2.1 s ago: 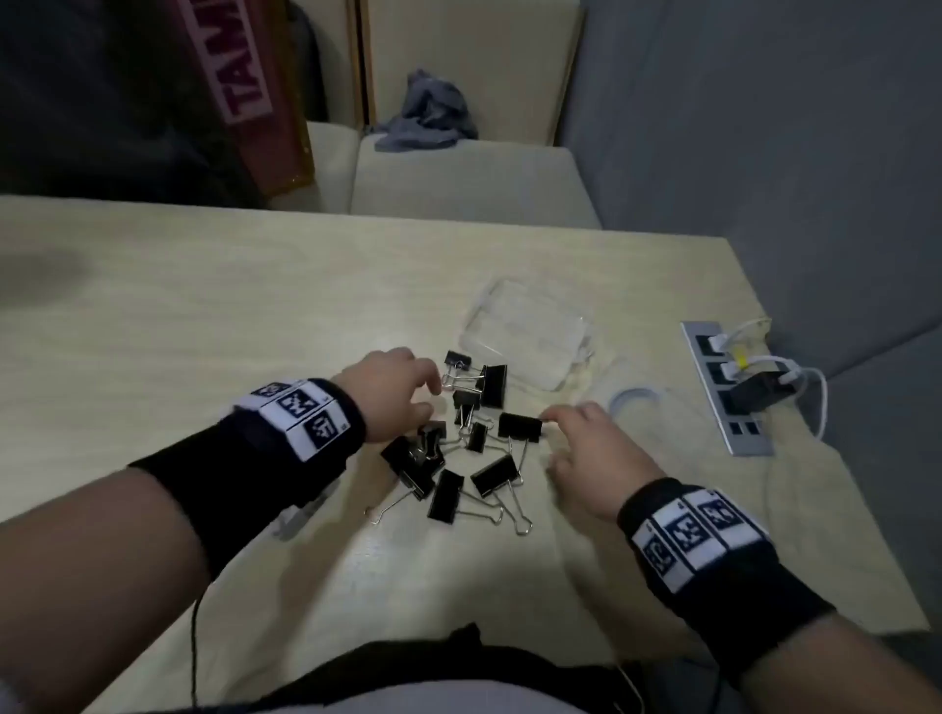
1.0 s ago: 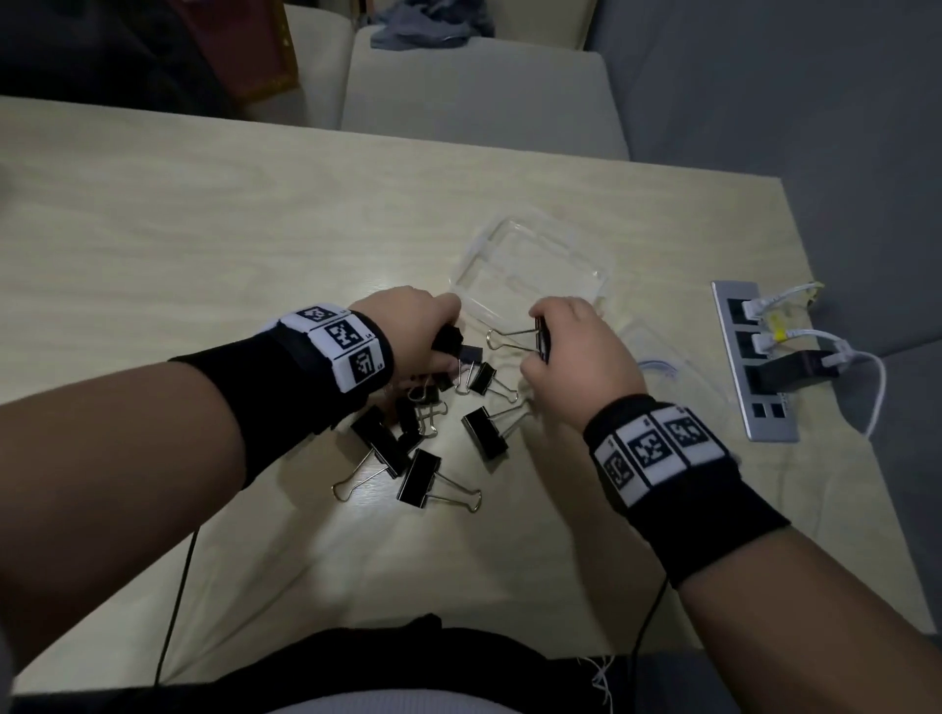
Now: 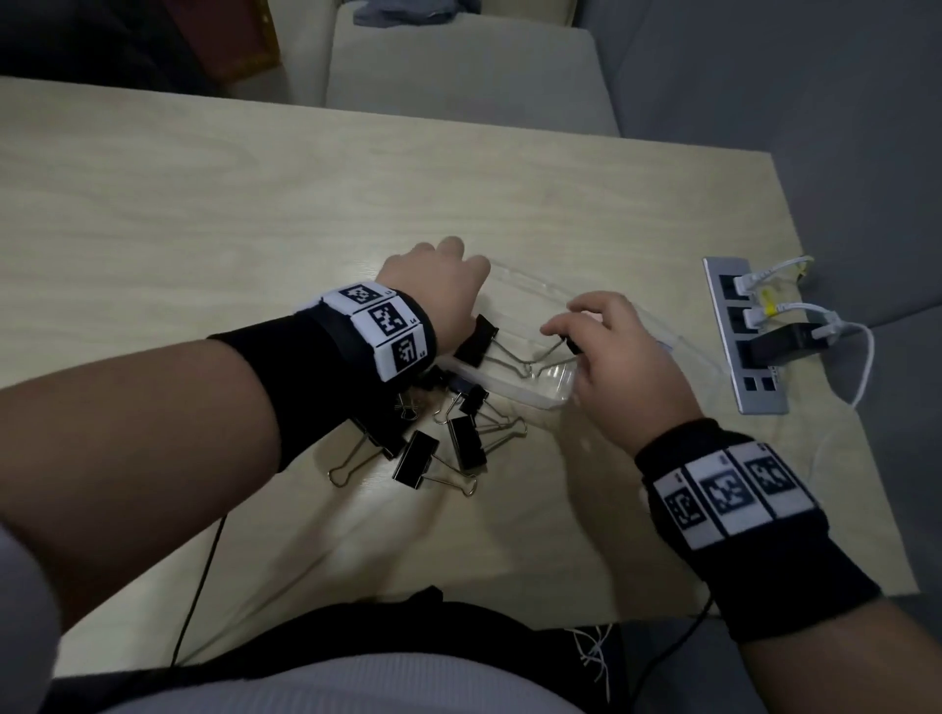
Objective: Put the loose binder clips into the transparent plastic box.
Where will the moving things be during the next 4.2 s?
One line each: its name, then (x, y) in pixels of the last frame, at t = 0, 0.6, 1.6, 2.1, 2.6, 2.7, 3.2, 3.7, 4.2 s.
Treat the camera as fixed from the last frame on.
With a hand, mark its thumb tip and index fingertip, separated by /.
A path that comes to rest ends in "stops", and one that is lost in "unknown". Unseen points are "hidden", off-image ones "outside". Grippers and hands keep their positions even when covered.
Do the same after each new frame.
large black binder clip: (477, 342) (454, 345) stops
large black binder clip: (571, 343) (500, 355) (525, 368) (528, 378) stops
large black binder clip: (467, 443) (467, 443) (467, 443) (466, 459) (487, 445) (481, 443) (469, 334) (531, 369) (516, 365)
large black binder clip: (417, 459) (417, 459) (417, 459) (413, 461) (410, 466) (411, 463) (409, 426) (498, 349) (463, 346)
left hand: (466, 312)/(464, 280) (454, 332)/(468, 286) (444, 338)/(450, 301) (405, 481)/(427, 423) (398, 497)/(432, 439) (403, 490)/(434, 433) (421, 462)/(429, 401) (505, 380)/(504, 328) (449, 339)/(452, 314)
right hand: (592, 363)/(549, 330) (530, 355)/(509, 317) (540, 355)/(553, 378) (462, 480)/(451, 424) (476, 469)/(484, 435) (464, 460)/(476, 422) (462, 347)/(477, 300) (558, 324)/(552, 334) (546, 367)/(534, 356)

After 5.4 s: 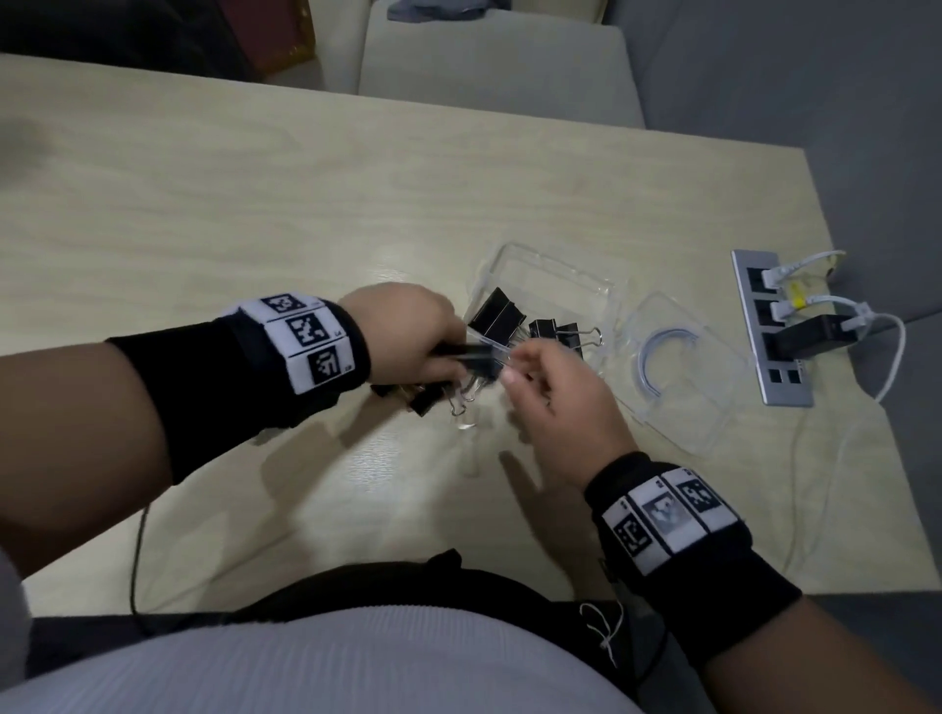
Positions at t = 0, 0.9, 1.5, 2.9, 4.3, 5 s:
large black binder clip: (474, 358) (501, 325) (507, 313) stops
small black binder clip: (438, 324) (438, 324) (433, 345) (578, 311) stops
small black binder clip: hidden (408, 323) hidden (553, 275) (553, 275) hidden
small black binder clip: (425, 399) (425, 399) (425, 399) (425, 399) (425, 399) (448, 415)
small black binder clip: hidden (386, 381) (415, 368) (421, 362) (427, 361) hidden
small black binder clip: hidden (415, 368) (424, 364) (424, 340) hidden hidden
small black binder clip: hidden (473, 357) (473, 357) (473, 357) (473, 357) (461, 393)
left hand: (465, 371)/(451, 353) (424, 290)/(398, 300) (406, 397)/(432, 333) (505, 245)/(518, 217) (430, 376)/(416, 357) (528, 273)/(502, 252)
right hand: (506, 371)/(506, 358) (535, 328)/(512, 322) (478, 410)/(481, 344) (511, 407)/(497, 383) (529, 317)/(559, 299) (470, 428)/(459, 405)

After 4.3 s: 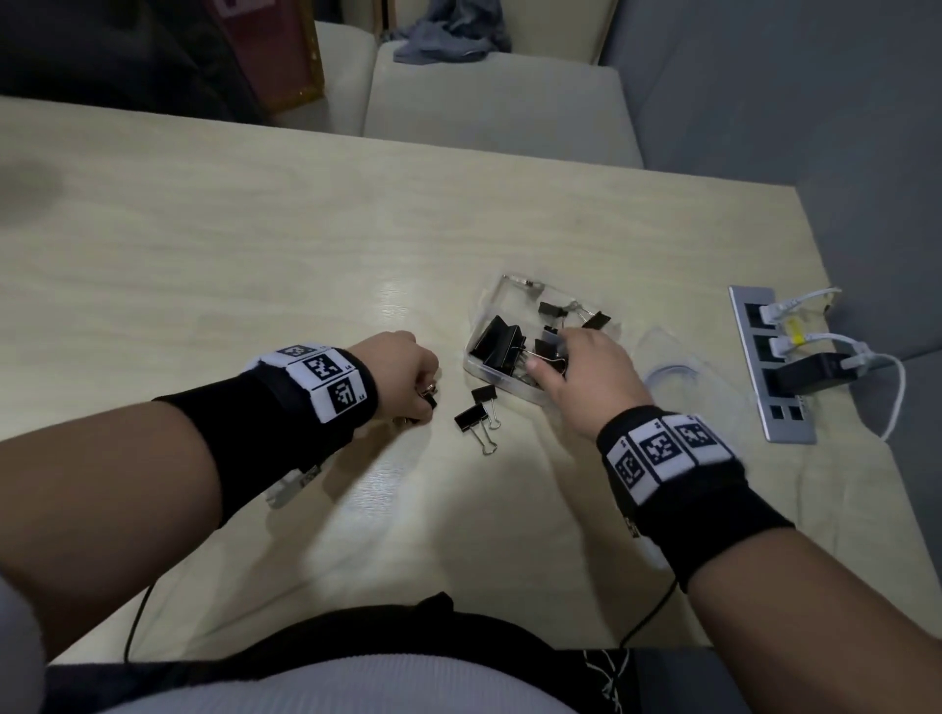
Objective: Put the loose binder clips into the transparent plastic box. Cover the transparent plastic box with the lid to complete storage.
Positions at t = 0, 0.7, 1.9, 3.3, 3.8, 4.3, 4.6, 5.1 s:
transparent lid with blue handle: (687, 386) (687, 386) (687, 386) (686, 398) (506, 382) (531, 360) (541, 321) (526, 360)
small black binder clip: (471, 418) (447, 455) hidden hidden hidden hidden hidden hidden
small black binder clip: (484, 393) (462, 435) hidden hidden hidden hidden hidden hidden
left hand: (431, 412)/(417, 393) (529, 313)/(502, 291) (515, 377)/(532, 348) (481, 352)/(463, 268) (487, 270)/(482, 248) (463, 290)/(478, 264) (466, 240)/(477, 212) (504, 248)/(520, 235)
right hand: (530, 354)/(559, 335) (470, 467)/(459, 444) (507, 469)/(492, 466) (672, 410)/(674, 405) (580, 420)/(572, 426) (617, 387)/(601, 365) (628, 357)/(645, 306) (637, 314)/(627, 326)

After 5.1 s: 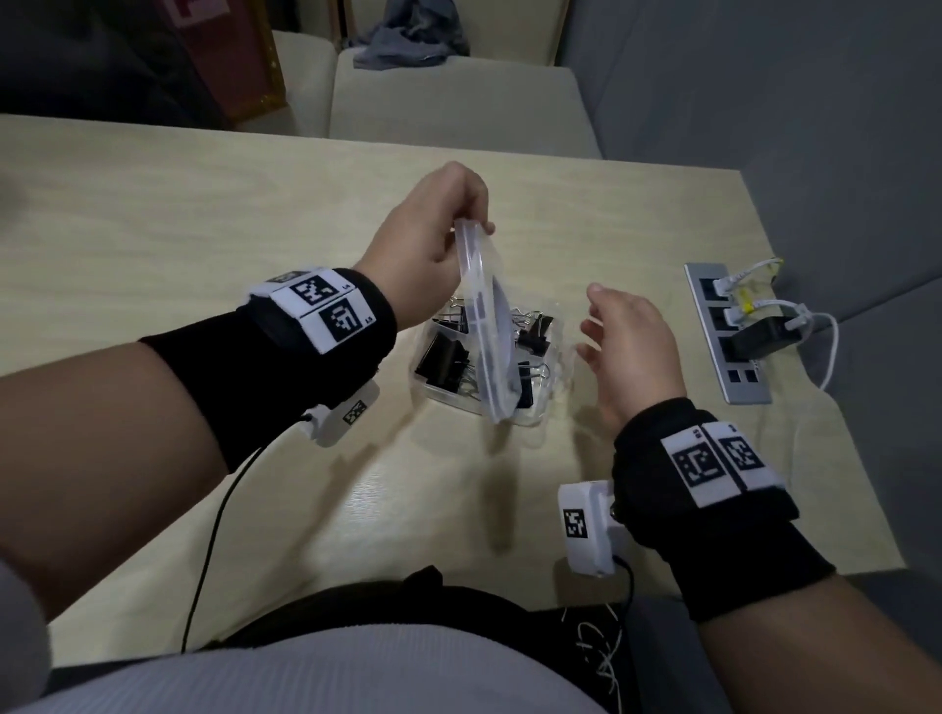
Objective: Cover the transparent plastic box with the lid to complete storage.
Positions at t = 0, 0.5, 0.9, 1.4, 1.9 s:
transparent lid with blue handle: (487, 319) (527, 287) (496, 347) stops
left hand: (466, 229)/(479, 215) (455, 230)/(474, 218) (445, 325)/(446, 282) (442, 309)/(425, 285) (444, 326)/(414, 346)
right hand: (594, 284)/(586, 298) (584, 330)/(566, 335) (564, 353)/(570, 342) (562, 354)/(577, 350) (572, 352)/(567, 351)

